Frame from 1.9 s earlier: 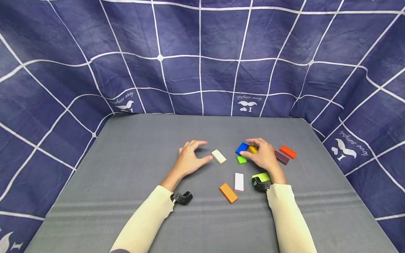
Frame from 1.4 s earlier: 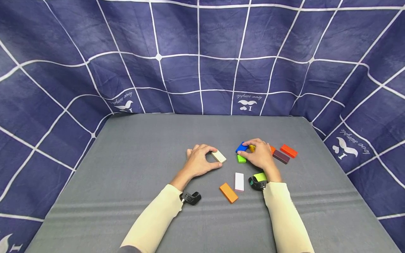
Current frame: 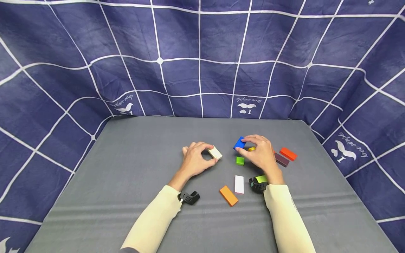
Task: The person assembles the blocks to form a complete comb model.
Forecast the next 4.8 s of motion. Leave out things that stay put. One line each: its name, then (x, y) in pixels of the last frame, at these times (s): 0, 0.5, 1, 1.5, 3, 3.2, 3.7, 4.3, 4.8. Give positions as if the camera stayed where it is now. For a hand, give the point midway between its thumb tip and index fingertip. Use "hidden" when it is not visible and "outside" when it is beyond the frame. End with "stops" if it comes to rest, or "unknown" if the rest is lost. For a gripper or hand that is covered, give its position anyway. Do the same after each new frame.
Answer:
cream rectangular block: (215, 153) (197, 148) (187, 144) (180, 141) (181, 146) stops
blue rectangular block: (240, 143) (229, 142) (207, 145) (186, 156) (181, 160) stops
left hand: (213, 156) (194, 151) (183, 147) (177, 143) (175, 148) (174, 148) (177, 154) (179, 158) (178, 158)
right hand: (239, 146) (227, 145) (204, 148) (182, 158) (176, 162) (176, 162) (178, 162) (200, 157) (239, 162)

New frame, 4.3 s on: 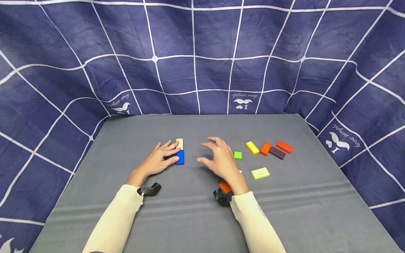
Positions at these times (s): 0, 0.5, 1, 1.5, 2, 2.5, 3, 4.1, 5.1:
pale yellow-green rectangular block: (260, 173) (260, 173) (260, 173) (259, 172) (260, 172) (260, 170) (251, 163) (183, 159) (179, 169)
right hand: (198, 153) (236, 157) (257, 172) (257, 178) (258, 177) (259, 175) (250, 168) (180, 164) (176, 174)

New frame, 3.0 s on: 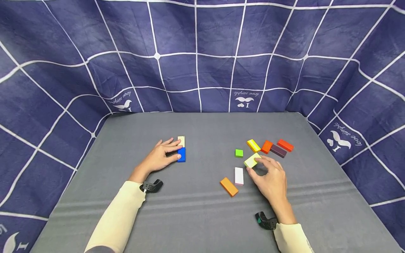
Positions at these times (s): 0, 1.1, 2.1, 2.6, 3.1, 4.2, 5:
pale yellow-green rectangular block: (252, 161) (185, 156) (181, 166) stops
right hand: (252, 166) (182, 161) (178, 171) (178, 173) (178, 174) (218, 154) (239, 155)

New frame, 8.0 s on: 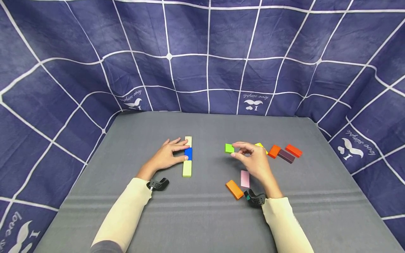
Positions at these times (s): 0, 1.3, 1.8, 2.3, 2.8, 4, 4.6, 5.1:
small bright green square block: (230, 148) (190, 172) (187, 180) stops
right hand: (231, 151) (189, 176) (185, 183) (185, 183) (186, 182) (243, 172) (245, 182) (245, 183)

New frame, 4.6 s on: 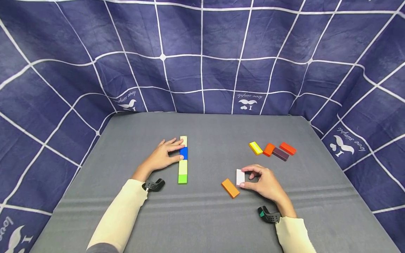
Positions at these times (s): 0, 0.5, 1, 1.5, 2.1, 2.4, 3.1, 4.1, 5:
pale pink rectangular block: (240, 177) (241, 177) (241, 177) (243, 170) (240, 166) (235, 163) (214, 157) (190, 167) (183, 182)
right hand: (240, 181) (240, 181) (241, 181) (244, 174) (241, 169) (236, 167) (214, 161) (189, 170) (181, 186)

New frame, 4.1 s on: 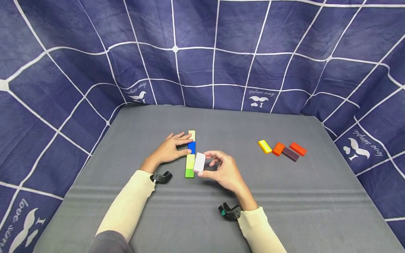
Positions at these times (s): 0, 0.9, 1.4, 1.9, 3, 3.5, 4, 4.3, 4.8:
pale pink rectangular block: (199, 162) (191, 177) (189, 185) stops
right hand: (198, 166) (190, 181) (187, 189) (188, 190) (190, 193) (211, 177) (230, 177) (234, 182) (237, 189)

